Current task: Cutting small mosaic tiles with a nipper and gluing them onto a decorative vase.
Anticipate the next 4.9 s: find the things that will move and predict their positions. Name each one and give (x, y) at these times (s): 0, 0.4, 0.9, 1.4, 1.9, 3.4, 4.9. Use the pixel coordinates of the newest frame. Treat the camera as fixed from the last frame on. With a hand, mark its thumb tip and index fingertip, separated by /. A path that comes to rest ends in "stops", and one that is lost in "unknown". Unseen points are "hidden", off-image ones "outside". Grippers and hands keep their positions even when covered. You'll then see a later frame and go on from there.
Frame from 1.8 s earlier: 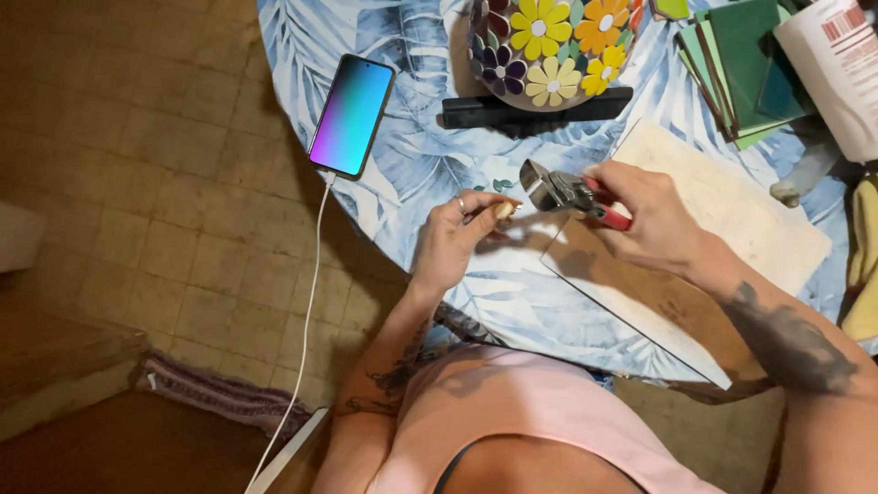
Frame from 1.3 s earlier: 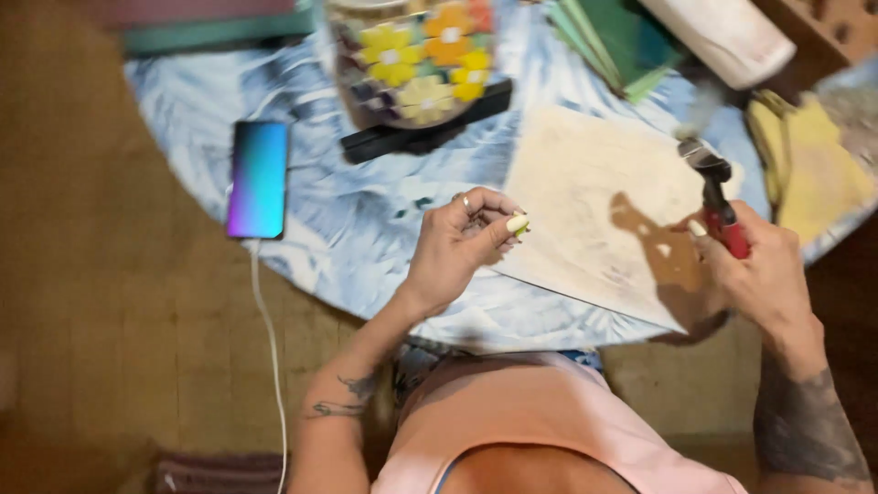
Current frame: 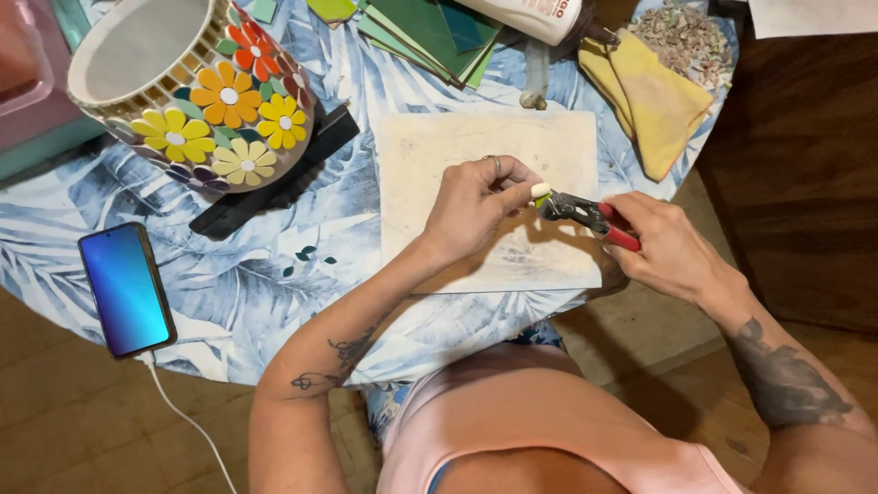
red-handled tile nipper: (595, 218) (583, 220) (575, 222) (576, 225) (584, 230) (582, 223) (579, 222)
small lime-green tile piece: (540, 200) (521, 203) (507, 211) (509, 217) (517, 220) (521, 206) (518, 203)
left hand: (541, 187)/(539, 192) (507, 192)/(503, 211) (499, 202)/(495, 214) (506, 207)/(493, 224) (510, 215)/(505, 223) (506, 211)/(497, 221) (502, 212)/(505, 219)
right hand: (612, 241)/(605, 217) (595, 241)/(594, 231) (590, 247)/(583, 219) (587, 243)/(593, 238) (595, 249)/(596, 235) (598, 246)/(591, 227) (592, 242)/(604, 242)

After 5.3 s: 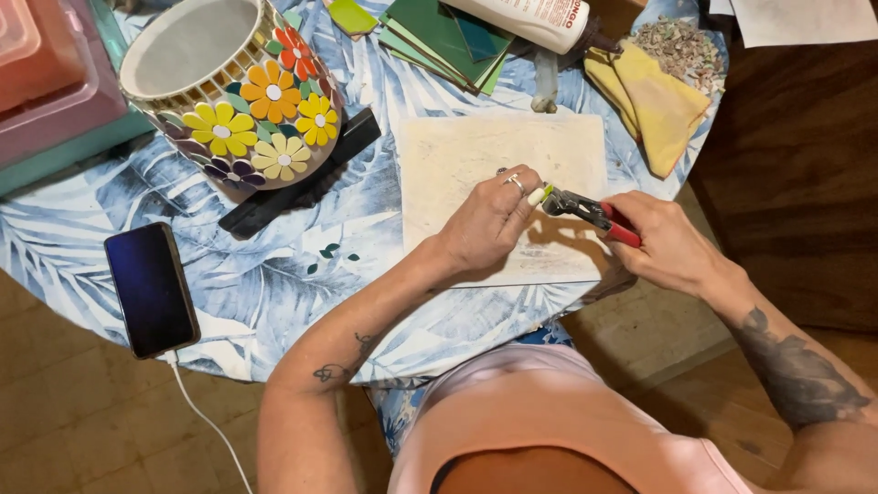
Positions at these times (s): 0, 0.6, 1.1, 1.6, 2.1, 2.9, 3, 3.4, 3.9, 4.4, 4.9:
small lime-green tile piece: (547, 191) (542, 198) (532, 193) (524, 208) (521, 206) (535, 193) (537, 191) (538, 190) (539, 191) (541, 191) (542, 201)
left hand: (535, 195)/(531, 207) (520, 203)/(522, 204) (521, 188)/(513, 194) (513, 203)/(516, 202) (511, 201)/(507, 198) (529, 185)/(521, 201) (531, 182)/(520, 203) (532, 179)/(523, 201) (533, 183)/(526, 200) (532, 185)/(528, 201) (535, 191)/(533, 207)
right hand: (611, 236)/(606, 219) (630, 230)/(619, 209) (628, 231)/(602, 203) (625, 223)/(599, 194) (612, 228)/(591, 197) (615, 215)/(615, 215) (622, 217)/(617, 214) (618, 216)/(615, 209) (616, 215)/(615, 209) (610, 214)/(622, 215) (625, 227)/(606, 203)

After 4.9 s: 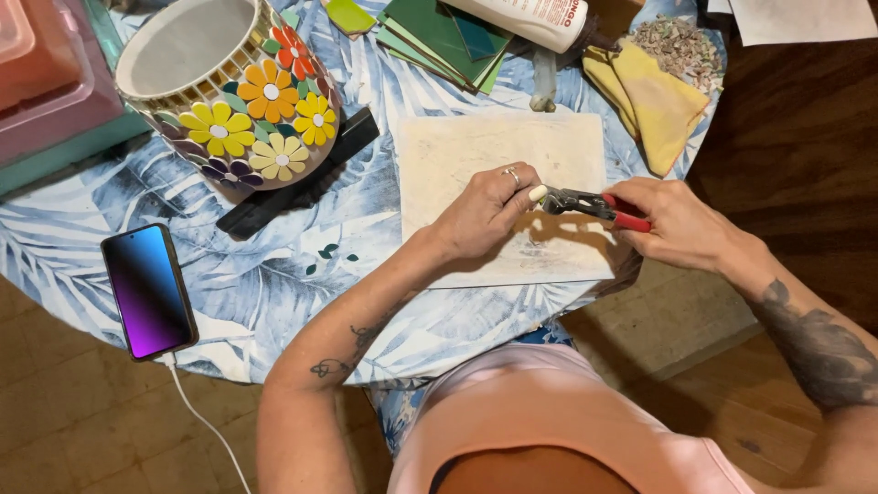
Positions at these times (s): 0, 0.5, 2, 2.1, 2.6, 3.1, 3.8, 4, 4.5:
right hand: (625, 226)/(605, 203) (623, 229)/(600, 202) (615, 224)/(608, 208) (609, 223)/(605, 206) (610, 224)/(609, 210) (616, 228)/(603, 206) (613, 225)/(600, 202) (606, 222)/(601, 203) (616, 224)/(599, 202)

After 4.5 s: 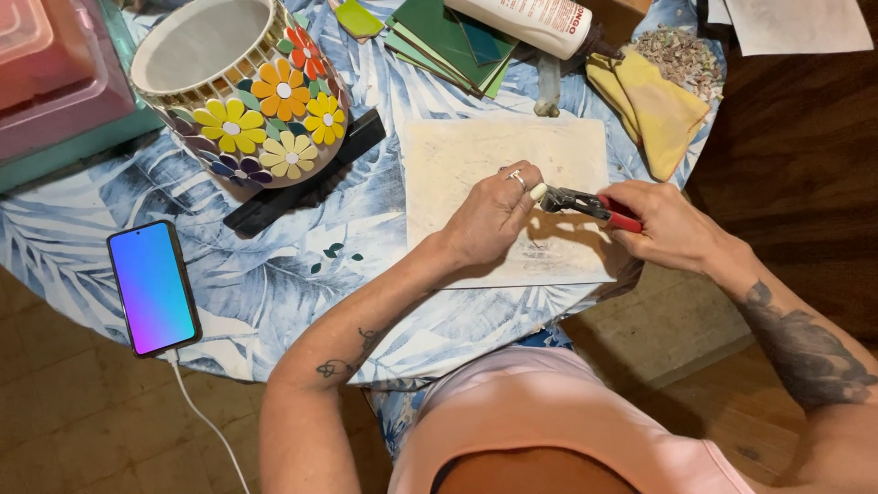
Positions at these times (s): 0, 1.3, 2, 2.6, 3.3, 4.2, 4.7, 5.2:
red-handled tile nipper: (597, 209) (596, 213) (614, 171) (559, 35) (366, 41) (363, 133) stops
cream sandpaper sheet: (509, 203) (509, 203) (509, 203) (509, 203) (509, 203) (508, 207) (655, 194) (840, 177)
left hand: (538, 188)/(530, 207) (530, 199)/(531, 203) (541, 210)/(550, 217) (539, 215)/(535, 218) (532, 221)/(537, 226) (472, 184)/(468, 193) (468, 173)/(466, 178) (474, 155)/(457, 170)
right hand: (619, 227)/(602, 205) (619, 236)/(597, 212) (630, 192)/(624, 194) (553, 67)/(585, 23) (361, 55)/(375, 14) (618, 232)/(616, 215) unknown

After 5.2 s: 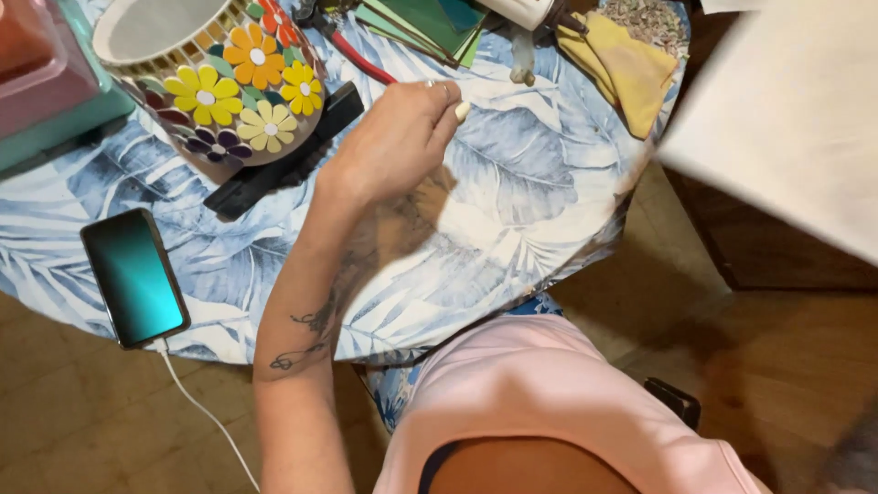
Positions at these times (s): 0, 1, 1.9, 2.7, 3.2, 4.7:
small lime-green tile piece: hidden (463, 217) (444, 221) hidden hidden hidden
cream sandpaper sheet: (803, 123) (479, 175) stops
left hand: (457, 113)/(441, 129) (451, 211)/(460, 231) (433, 234)/(434, 220) (475, 315)/(450, 276) (481, 314)/(453, 273) (462, 324)/(429, 275)
right hand: (800, 218)/(815, 188) (473, 210)/(474, 227) (451, 212)/(452, 238) (409, 208)/(420, 204) (481, 255)/(494, 249) (386, 220)/(400, 215)

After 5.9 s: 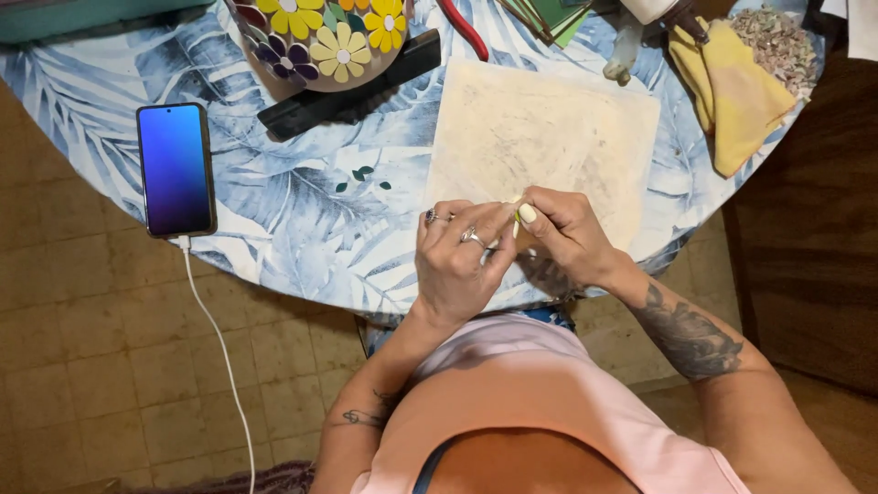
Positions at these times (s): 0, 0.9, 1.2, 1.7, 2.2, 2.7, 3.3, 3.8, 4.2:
left hand: (508, 225)/(516, 207) (479, 289)/(465, 247) (480, 288)/(467, 244) (516, 238)/(519, 210) (517, 234)/(513, 223) (486, 277)/(466, 244) (484, 290)/(466, 248) (482, 288)/(466, 247) (514, 243)/(512, 208)
right hand: (521, 211)/(527, 235) (426, 174)/(438, 172) (586, 248)/(585, 243) (533, 229)/(537, 239) (526, 219)/(537, 244) (537, 236)/(542, 233) (540, 256)/(539, 246) (596, 240)/(600, 235) (548, 220)/(552, 232)

